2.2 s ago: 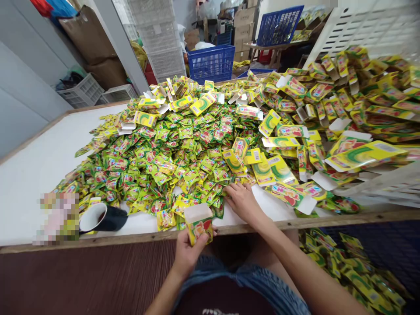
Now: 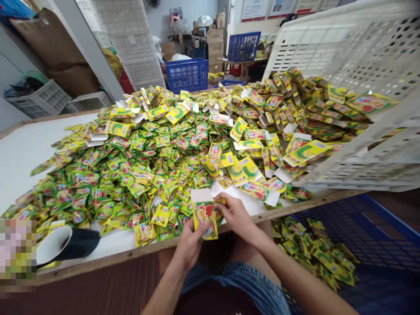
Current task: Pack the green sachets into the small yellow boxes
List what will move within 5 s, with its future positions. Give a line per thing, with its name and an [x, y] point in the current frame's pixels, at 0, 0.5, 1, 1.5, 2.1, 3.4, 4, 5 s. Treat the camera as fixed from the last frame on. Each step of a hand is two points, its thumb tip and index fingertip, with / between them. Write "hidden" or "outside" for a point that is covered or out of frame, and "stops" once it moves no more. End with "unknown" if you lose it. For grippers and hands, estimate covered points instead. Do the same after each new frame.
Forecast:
small yellow box: [205, 217] [201, 214] [203, 214] [208, 221] [213, 213] [213, 210] [211, 212] hidden
bunch of green sachets: [220, 203] [218, 207] [232, 196] [221, 202] [220, 198] hidden hidden hidden
left hand: [208, 220]/[210, 213] [205, 218]/[205, 210] [208, 218]/[209, 212] [214, 223]/[214, 219] [216, 213]/[218, 208] [211, 205]/[205, 195] [208, 206]/[208, 203] [211, 213]/[214, 207]
right hand: [218, 203]/[215, 205] [217, 203]/[215, 208] [229, 196]/[228, 194] [223, 201]/[221, 200] [223, 195]/[221, 192] [218, 199]/[219, 195] [213, 203]/[210, 201] [300, 215]/[300, 215]

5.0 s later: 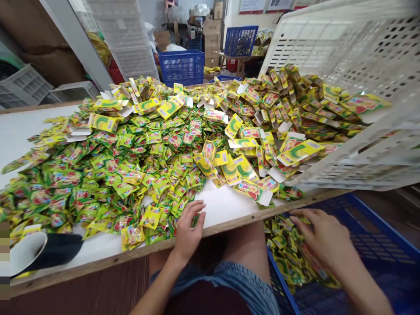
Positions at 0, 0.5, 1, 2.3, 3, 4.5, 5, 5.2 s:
small yellow box: [249, 190] [243, 213] [186, 254] [170, 231] [199, 217] [206, 216] stops
bunch of green sachets: hidden hidden hidden [193, 211] [211, 191] [208, 196] [207, 199] [204, 204]
left hand: [203, 214]/[207, 208] [217, 228]/[213, 205] [201, 253]/[204, 238] [184, 222]/[185, 213] [210, 219]/[196, 204] [219, 212]/[217, 206] [220, 212]/[217, 208] [220, 213]/[218, 205]
right hand: [292, 216]/[293, 215] [253, 222]/[251, 203] [188, 196]/[184, 192] [196, 202]/[193, 195] [211, 191]/[213, 180] [209, 199]/[207, 191] [212, 198]/[209, 192] [210, 202]/[210, 203]

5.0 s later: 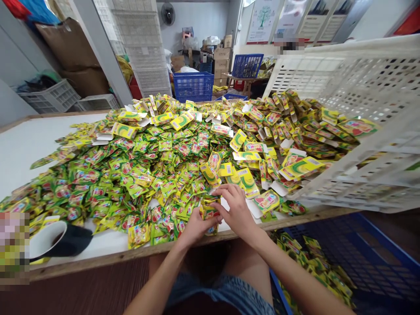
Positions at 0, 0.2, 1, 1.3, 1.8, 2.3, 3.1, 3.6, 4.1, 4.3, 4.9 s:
small yellow box: [209, 173] [209, 173] [209, 173] [209, 173] [209, 173] [209, 173] [207, 176] [191, 220] [183, 225] stops
left hand: [222, 217]/[220, 214] [222, 218]/[221, 211] [209, 211]/[204, 204] [208, 211]/[206, 204] [209, 207]/[210, 206] [209, 215]/[211, 211] [194, 212]/[209, 215] [182, 211]/[195, 210] [175, 230]/[185, 209] [176, 224]/[184, 206] [179, 221]/[185, 207]
right hand: [215, 203]/[213, 197] [213, 206]/[214, 208] [218, 205]/[215, 207] [216, 203]/[213, 197] [213, 205]/[211, 205] [213, 209]/[210, 209] [217, 195]/[209, 189] [208, 203]/[204, 205] unknown

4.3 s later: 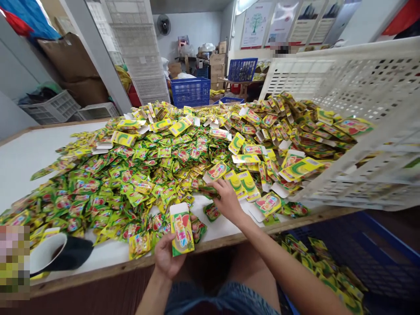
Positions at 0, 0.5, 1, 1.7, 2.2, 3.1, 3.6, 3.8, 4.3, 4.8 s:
small yellow box: [182, 231] [183, 231] [182, 231] [188, 229] [196, 228] [210, 228] [214, 236] [212, 232] [213, 240] [217, 246]
bunch of green sachets: hidden hidden hidden [238, 202] [236, 203] [231, 207] [232, 209] [236, 209] [221, 215] [225, 219]
left hand: [177, 231]/[186, 212] [180, 228]/[186, 214] [181, 228]/[186, 215] [188, 226]/[192, 215] [202, 225]/[203, 216] [216, 227]/[217, 220] [223, 236]/[220, 227] [219, 231]/[220, 226] [225, 236]/[221, 236] [226, 238]/[226, 240]
right hand: [215, 196]/[206, 187] [231, 213]/[224, 208] [226, 201]/[218, 197] [239, 199]/[242, 198] [231, 201]/[234, 200] [236, 201]/[231, 199] [226, 208]/[229, 212] [235, 204]/[234, 203] [220, 218]/[216, 212] [221, 218]/[226, 221]

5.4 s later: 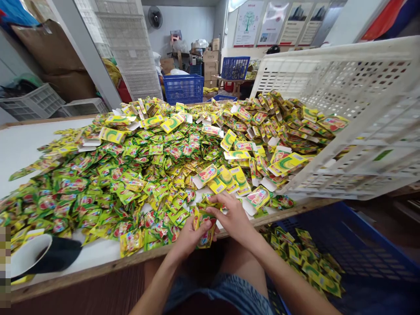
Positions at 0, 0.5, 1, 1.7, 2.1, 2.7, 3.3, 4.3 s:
small yellow box: [205, 228] [205, 216] [203, 217] [204, 219] [246, 227] hidden hidden hidden
small yellow box: [207, 174] [207, 174] [207, 174] [207, 174] [207, 174] [203, 174] [172, 222] [175, 225]
bunch of green sachets: hidden hidden hidden hidden hidden hidden [214, 207] [198, 210]
left hand: [213, 222]/[211, 222] [206, 209]/[204, 199] [200, 210]/[198, 201] [201, 208]/[202, 206] [193, 213]/[193, 203] [182, 213]/[181, 206] [173, 214]/[172, 201] [179, 216]/[179, 208]
right hand: [208, 208]/[209, 206] [213, 209]/[215, 199] [209, 204]/[205, 197] [207, 206]/[204, 205] [245, 211]/[242, 212] [210, 179]/[207, 169] [218, 210]/[214, 200] [195, 211]/[198, 205]

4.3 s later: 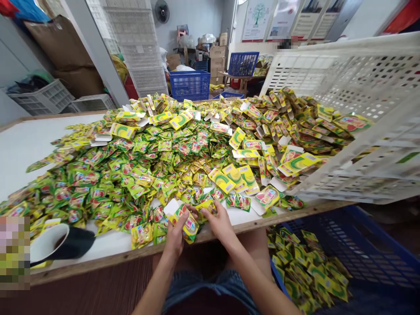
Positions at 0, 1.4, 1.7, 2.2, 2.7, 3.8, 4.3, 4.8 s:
small yellow box: [185, 220] [209, 240] [210, 240] [209, 240] [213, 235] [214, 215] stops
left hand: [189, 211]/[187, 203] [223, 230]/[221, 230] [222, 227]/[222, 234] [221, 230]/[222, 233] [226, 230]/[226, 229] [209, 210]/[209, 206] stops
right hand: [204, 207]/[207, 201] [218, 212]/[214, 213] [210, 207]/[210, 201] [213, 213]/[212, 205] [216, 210]/[215, 207] [218, 203]/[214, 206] [215, 207]/[211, 204] [217, 208]/[214, 207]

